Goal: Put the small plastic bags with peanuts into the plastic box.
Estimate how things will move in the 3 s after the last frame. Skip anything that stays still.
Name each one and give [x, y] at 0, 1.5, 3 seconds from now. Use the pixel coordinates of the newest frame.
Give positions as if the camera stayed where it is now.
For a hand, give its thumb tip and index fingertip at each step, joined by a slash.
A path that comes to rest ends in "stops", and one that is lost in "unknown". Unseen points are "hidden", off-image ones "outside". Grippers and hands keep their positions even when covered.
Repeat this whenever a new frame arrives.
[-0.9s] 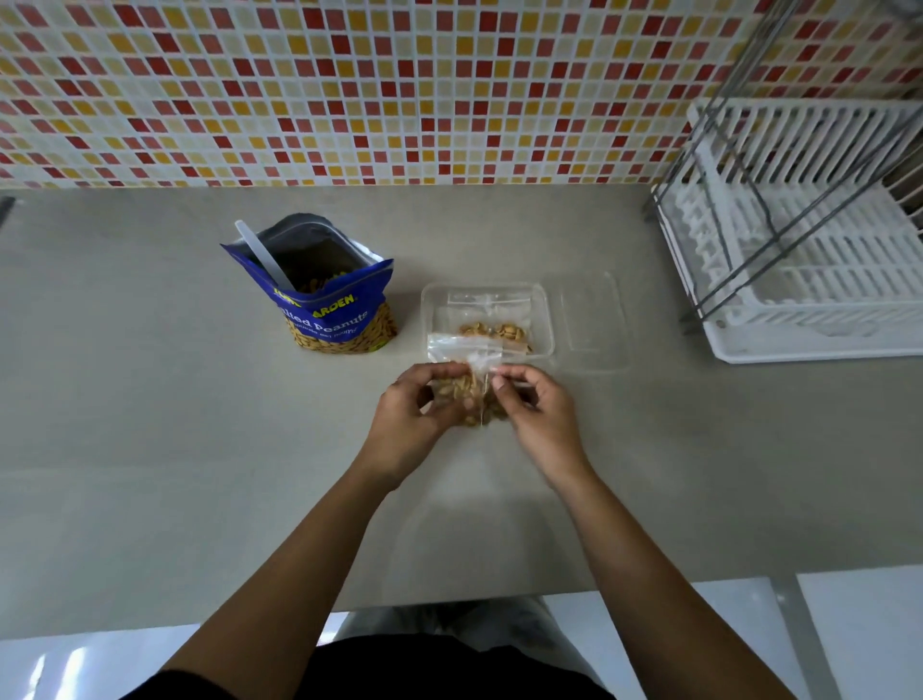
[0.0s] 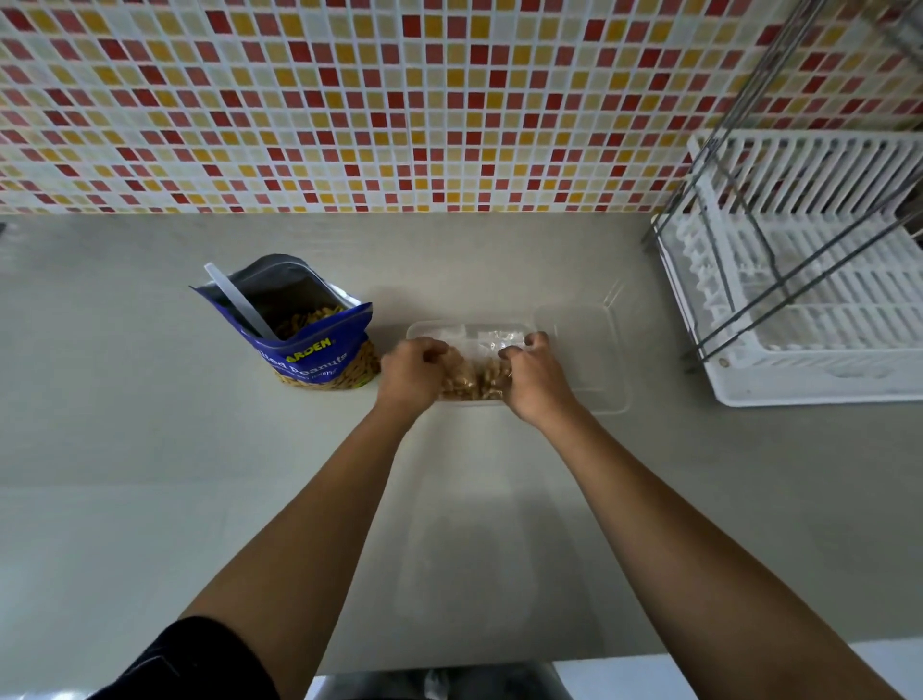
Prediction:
clear plastic box lid: [588, 359] [588, 359] [479, 365]
left hand: [426, 358]/[437, 344] [406, 389]/[408, 354] [412, 374]/[408, 365]
right hand: [509, 379]/[505, 353] [555, 357]/[565, 313] [540, 362]/[550, 339]

